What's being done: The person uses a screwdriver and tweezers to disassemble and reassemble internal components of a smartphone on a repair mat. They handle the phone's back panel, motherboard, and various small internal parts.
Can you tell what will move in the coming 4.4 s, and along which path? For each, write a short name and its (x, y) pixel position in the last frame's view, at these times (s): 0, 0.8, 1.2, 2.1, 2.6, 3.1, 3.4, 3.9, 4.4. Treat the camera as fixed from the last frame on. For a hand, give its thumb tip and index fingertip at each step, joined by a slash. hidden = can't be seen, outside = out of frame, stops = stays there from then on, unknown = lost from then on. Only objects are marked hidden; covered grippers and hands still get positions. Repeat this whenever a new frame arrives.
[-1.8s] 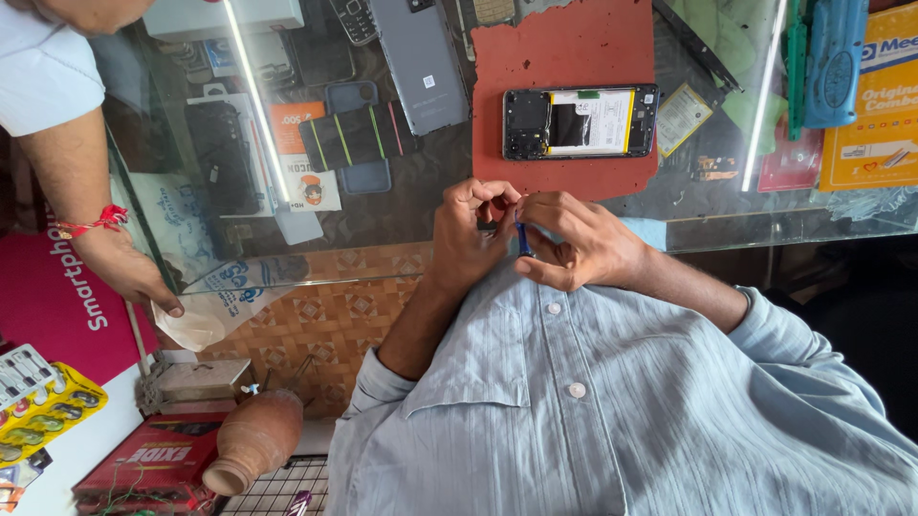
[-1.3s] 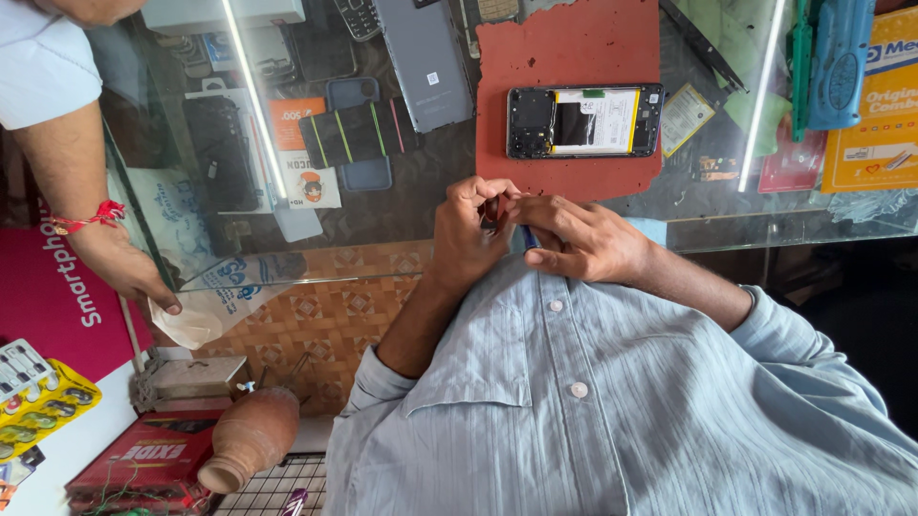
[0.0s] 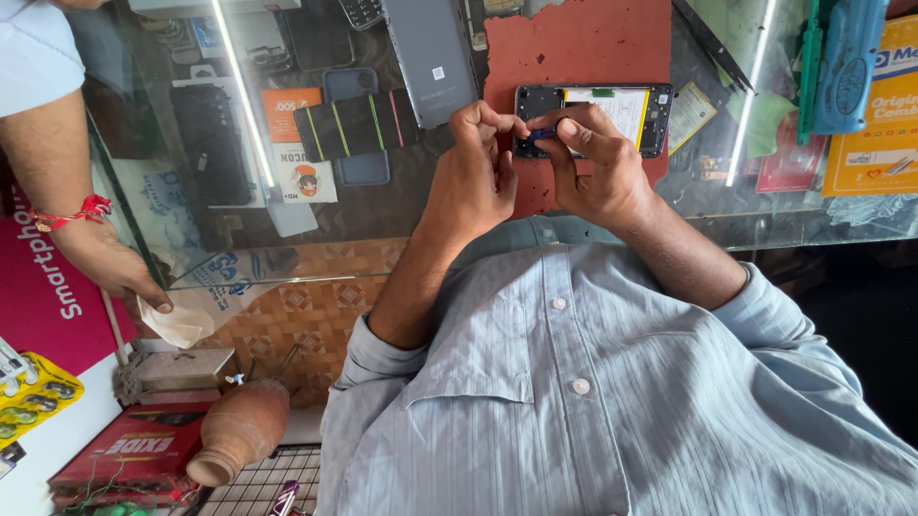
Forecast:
blue precision screwdriver: (545, 133) (533, 137) hidden hidden (562, 113) (777, 52) stops
gray phone back panel: (432, 54) (432, 54) (432, 54) (432, 54) (432, 54) (432, 54) (432, 54) (426, 20) (479, 49)
light blue rotary tool with metal rod: (851, 63) (851, 63) (851, 63) (851, 63) (851, 63) (851, 63) (859, 37) (891, 63) (641, 211)
left hand: (508, 152)/(489, 118) (530, 163)/(499, 92) (536, 161)/(502, 85) (524, 153)/(488, 100) (545, 159)/(498, 96) (569, 154)/(553, 96) (491, 86)/(402, 38) (435, 73)/(392, 37) (508, 132)/(522, 81)
right hand: (547, 136)/(567, 116) (515, 144)/(548, 117) (540, 139)/(546, 124) (525, 154)/(512, 138) (536, 125)/(574, 90) (818, 50)/(857, 30) (827, 73)/(873, 32) (837, 80)/outside (602, 232)/(627, 181)

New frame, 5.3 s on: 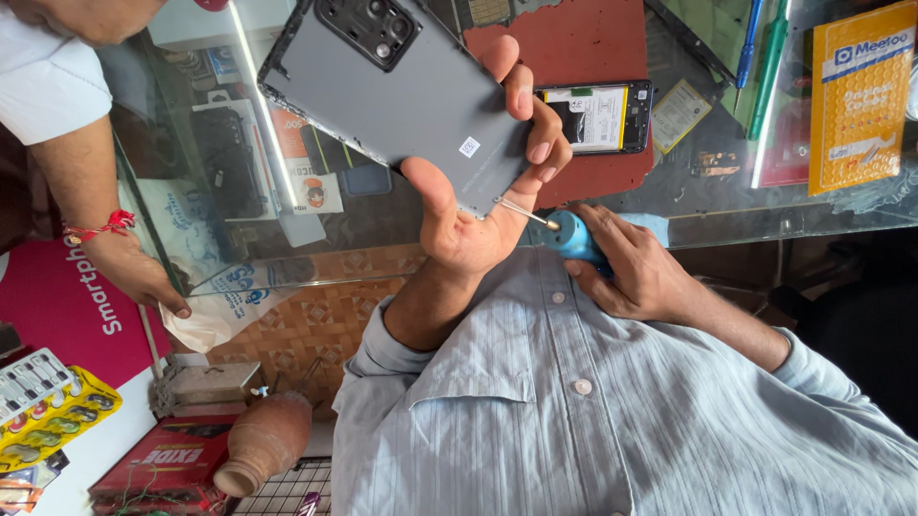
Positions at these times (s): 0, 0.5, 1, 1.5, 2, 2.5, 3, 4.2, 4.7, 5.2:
gray phone back panel: (402, 95) (394, 104) (407, 104) (425, 96) (424, 106) (438, 101) (437, 98) (436, 87) (440, 91) (446, 92)
light blue rotary tool with metal rod: (579, 241) (580, 240) (585, 234) (600, 224) (602, 223) (605, 219) (607, 213) (606, 203) stops
left hand: (397, 189)/(513, 61) (401, 207)/(507, 50) (413, 198)/(514, 69) (518, 160)/(524, 102) (508, 165)/(516, 110) (512, 166)/(523, 120) (516, 160)/(513, 101) (539, 146)/(532, 114) (548, 144)/(533, 106) (550, 140)/(543, 111)
right hand: (572, 269)/(572, 202) (575, 266)/(580, 205) (583, 261)/(590, 196) (591, 248)/(604, 189) (591, 244)/(605, 186) (593, 241)/(607, 182) (593, 237)/(609, 180) (590, 228)/(608, 170) stops

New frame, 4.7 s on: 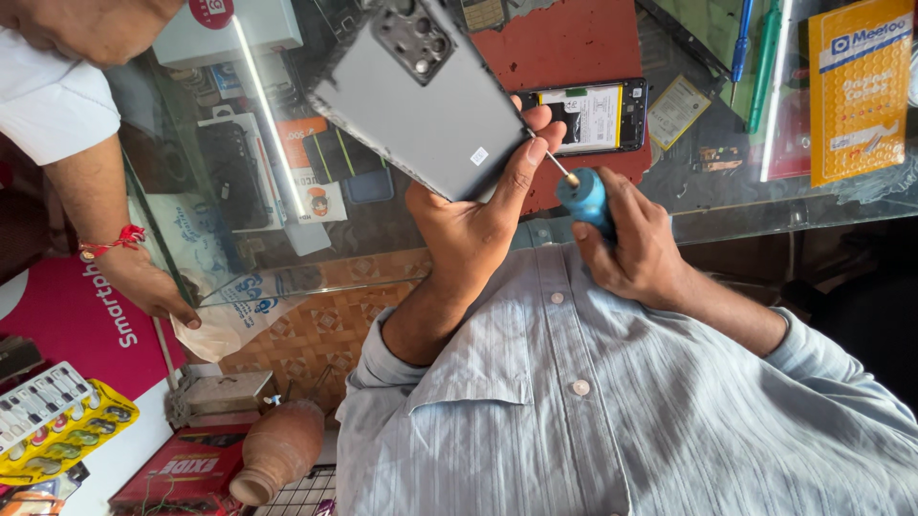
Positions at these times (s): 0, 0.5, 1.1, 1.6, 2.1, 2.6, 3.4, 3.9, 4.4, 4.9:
gray phone back panel: (420, 97) (426, 98) (428, 95) (431, 91) (436, 91) (449, 97) (436, 95) (445, 123) (453, 124) (458, 125)
left hand: (532, 145)/(514, 108) (534, 141)/(524, 113) (530, 136)/(528, 114) (535, 133)/(533, 114) (536, 135)/(536, 116) (502, 137)/(522, 101) (441, 128)/(501, 76) (504, 122)/(499, 100) (514, 128)/(506, 110) (519, 125)/(514, 109)
right hand: (582, 224)/(596, 167) (580, 223)/(595, 167) (575, 221)/(593, 164) (576, 220)/(593, 162) (576, 218)/(588, 161) (575, 211)/(586, 152) (568, 226)/(576, 165) (574, 221)/(579, 161) (574, 217)/(589, 158) (577, 213)/(589, 148)

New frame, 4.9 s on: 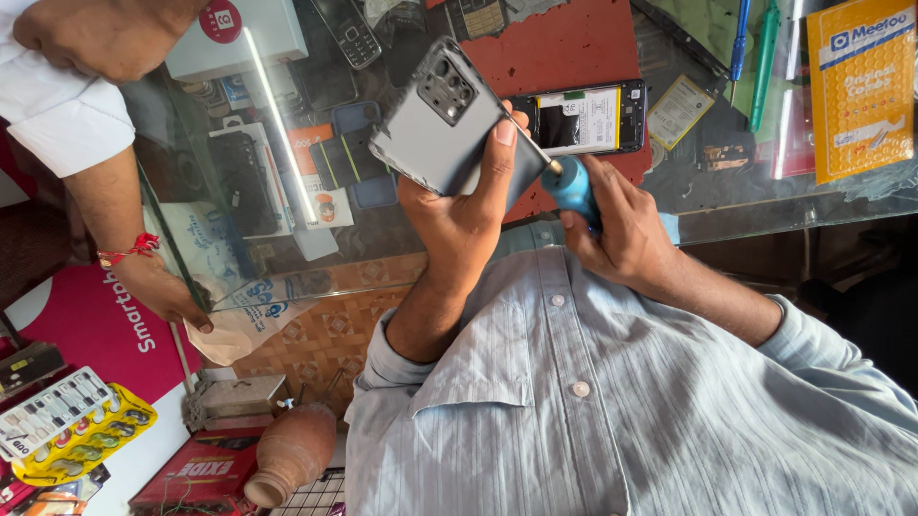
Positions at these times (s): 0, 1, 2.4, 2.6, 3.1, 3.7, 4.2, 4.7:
gray phone back panel: (448, 129) (454, 129) (476, 138) (480, 138) (487, 137) (423, 142) stops
light blue rotary tool with metal rod: (572, 188) (573, 185) (574, 179) (574, 177) (592, 161) (617, 182) (554, 206) (510, 226)
left hand: (507, 127)/(501, 112) (510, 127)/(507, 115) (527, 136)/(527, 127) (530, 136)/(533, 130) (530, 139)/(533, 129) (420, 137)/(390, 104) (548, 144)/(561, 125) (524, 147)/(549, 142)
right hand: (574, 213)/(583, 148) (574, 209)/(585, 146) (576, 203)/(585, 146) (576, 203)/(585, 145) (585, 187)/(596, 131) (597, 193)/(597, 150) (585, 193)/(583, 167) (708, 76)/(717, 67)

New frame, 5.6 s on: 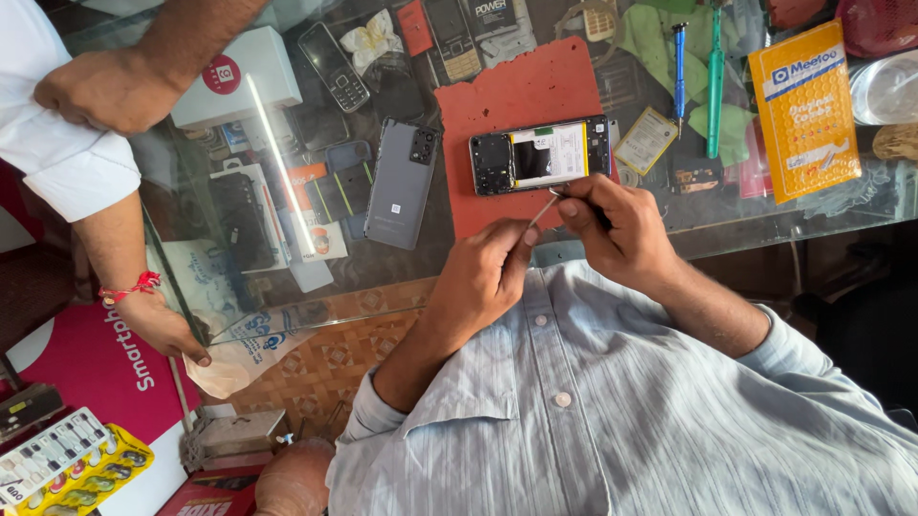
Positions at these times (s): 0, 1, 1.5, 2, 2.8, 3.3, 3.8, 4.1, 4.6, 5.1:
gray phone back panel: (402, 183) (402, 183) (402, 183) (402, 183) (402, 183) (402, 183) (410, 195) (449, 189) (478, 198) (473, 201)
light blue rotary tool with metal rod: (516, 247) (497, 253) (539, 217) (574, 230) (554, 223) (572, 213) (570, 203) (550, 219) (555, 210) (554, 210)
black tweezers: (588, 208) (644, 130) (656, 136) stops
left hand: (532, 236)/(529, 237) (514, 235)/(524, 230) (508, 191)/(515, 177) (458, 213)/(464, 197) (437, 188)/(434, 192) (399, 151)/(381, 145) (424, 164)/(387, 137) (432, 171)/(403, 153) (477, 162)/(472, 134) (480, 164)/(475, 139)
right hand: (570, 204)/(567, 199) (631, 119)/(633, 112) (529, 247)/(527, 169) (574, 260)/(548, 219) (554, 242)/(560, 190) (568, 242)/(564, 194) (564, 226)/(568, 187) (546, 245)/(548, 191) (551, 227)/(558, 172) (548, 231)/(555, 177)

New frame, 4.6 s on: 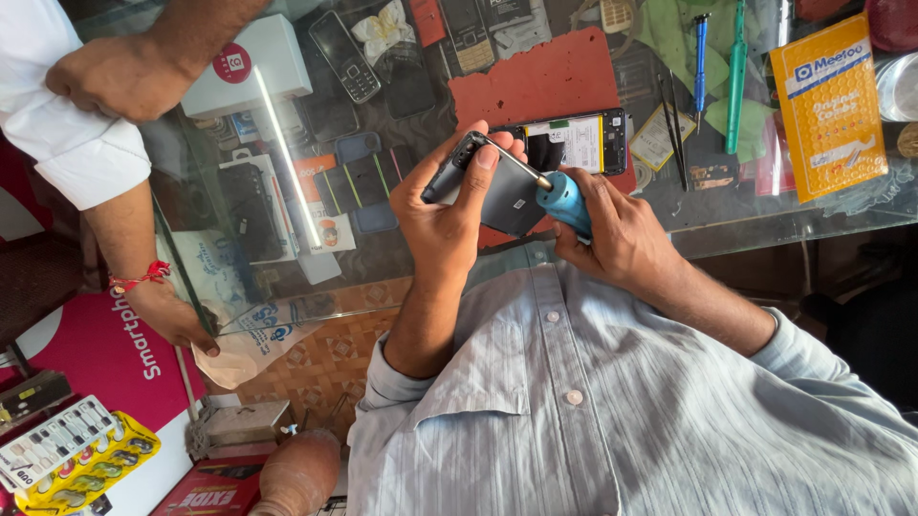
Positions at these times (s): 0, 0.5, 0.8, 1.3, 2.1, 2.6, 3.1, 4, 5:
gray phone back panel: (491, 185) (486, 187) (484, 188) (479, 187) (476, 201) (475, 201) (485, 198) (493, 200) (488, 192)
light blue rotary tool with metal rod: (567, 204) (565, 204) (567, 207) (564, 206) (573, 227) (568, 213) (570, 207) stops
left hand: (487, 153)/(483, 124) (491, 155)/(486, 129) (492, 156)/(485, 125) (487, 155)/(479, 118) (473, 147)/(466, 108) (481, 148)/(474, 112) (500, 156)/(483, 118) (508, 162)/(495, 131) (494, 154)/(482, 119)
right hand: (561, 222)/(570, 164) (559, 226)/(567, 170) (562, 230)/(569, 171) (557, 229)/(568, 170) (577, 230)/(539, 191) (569, 234)/(568, 178) (562, 230)/(583, 172) stops

